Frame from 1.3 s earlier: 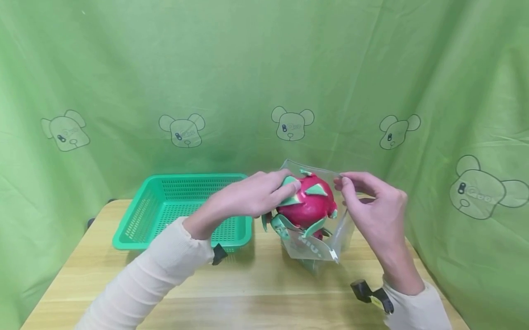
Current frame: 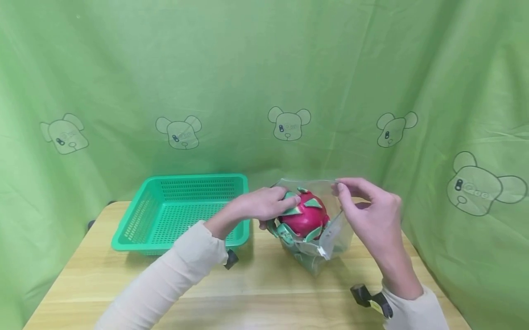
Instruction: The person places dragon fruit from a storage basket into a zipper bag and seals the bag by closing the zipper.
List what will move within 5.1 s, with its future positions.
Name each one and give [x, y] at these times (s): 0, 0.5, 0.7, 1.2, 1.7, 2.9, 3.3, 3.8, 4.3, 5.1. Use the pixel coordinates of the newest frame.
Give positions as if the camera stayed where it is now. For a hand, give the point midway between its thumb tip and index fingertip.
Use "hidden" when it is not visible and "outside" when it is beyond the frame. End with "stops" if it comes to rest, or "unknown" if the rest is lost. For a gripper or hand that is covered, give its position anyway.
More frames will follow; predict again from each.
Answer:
pink dragon fruit with green leaves: [303, 216] [307, 218] [307, 220] [305, 220] [306, 222] [299, 209] [300, 215] [299, 222] [297, 227] [294, 240]
clear plastic zipper bag: [314, 226] [315, 228] [315, 227] [314, 228] [314, 228] [311, 225] [309, 226] [309, 227] [309, 227] [303, 231]
left hand: [307, 204] [310, 211] [310, 211] [307, 211] [308, 208] [298, 202] [301, 206] [310, 218] [304, 227] [296, 202]

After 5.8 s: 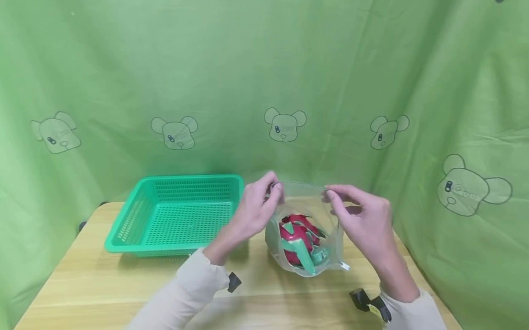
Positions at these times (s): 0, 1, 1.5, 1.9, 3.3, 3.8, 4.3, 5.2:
pink dragon fruit with green leaves: [295, 244] [295, 244] [295, 244] [295, 244] [307, 226] [302, 225] [302, 226] [295, 186]
clear plastic zipper bag: [303, 230] [297, 231] [294, 227] [294, 218] [305, 206] [306, 209] [304, 211] [294, 175]
left hand: [294, 190] [302, 178] [298, 174] [285, 169] [288, 187] [279, 182] [275, 166] [274, 139]
right hand: [339, 193] [328, 231] [318, 252] [335, 245] [363, 198] [367, 189] [373, 181] [353, 150]

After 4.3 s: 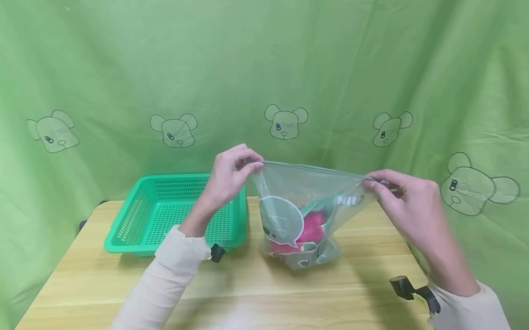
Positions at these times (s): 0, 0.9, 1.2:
pink dragon fruit with green leaves: [303, 231] [294, 188] [285, 183]
clear plastic zipper bag: [305, 211] [295, 174] [286, 171]
left hand: [276, 165] [275, 137] [267, 130]
right hand: [377, 181] [356, 148] [344, 140]

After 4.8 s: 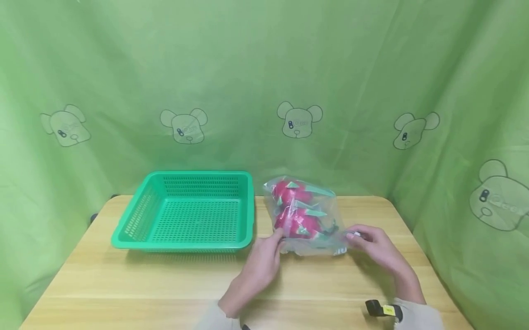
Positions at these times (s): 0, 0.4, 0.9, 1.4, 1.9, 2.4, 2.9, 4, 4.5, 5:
clear plastic zipper bag: [303, 219] [307, 222] [311, 225] [312, 227] [310, 231] stops
left hand: [300, 239] [296, 241] [292, 234] [290, 236] [281, 231] [285, 235] [308, 270] [347, 281] [345, 274] [341, 274]
right hand: [356, 233] [362, 247] [366, 262] [363, 271] [357, 267] [363, 272] [364, 279] [362, 276] [362, 277] [366, 291]

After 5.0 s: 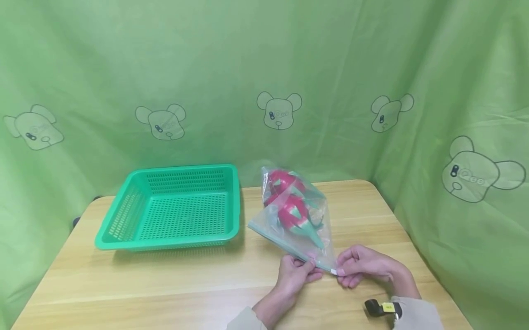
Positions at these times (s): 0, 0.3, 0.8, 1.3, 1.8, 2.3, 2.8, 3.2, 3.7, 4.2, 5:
left hand: [326, 257] [330, 259] [342, 265] [343, 263] [337, 260] [330, 259] [323, 258] [319, 257] [315, 254] [311, 250] [301, 243]

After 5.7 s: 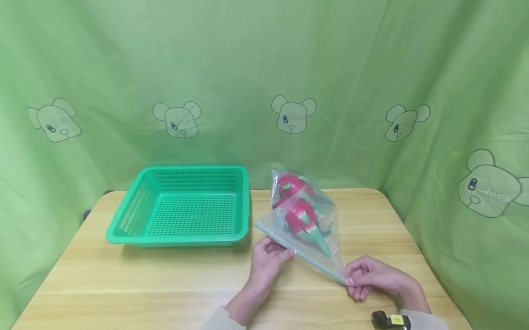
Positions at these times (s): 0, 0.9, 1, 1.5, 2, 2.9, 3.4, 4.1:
left hand: [303, 243] [296, 237] [296, 236] [292, 234] [287, 232] [277, 225] [274, 223] [273, 225]

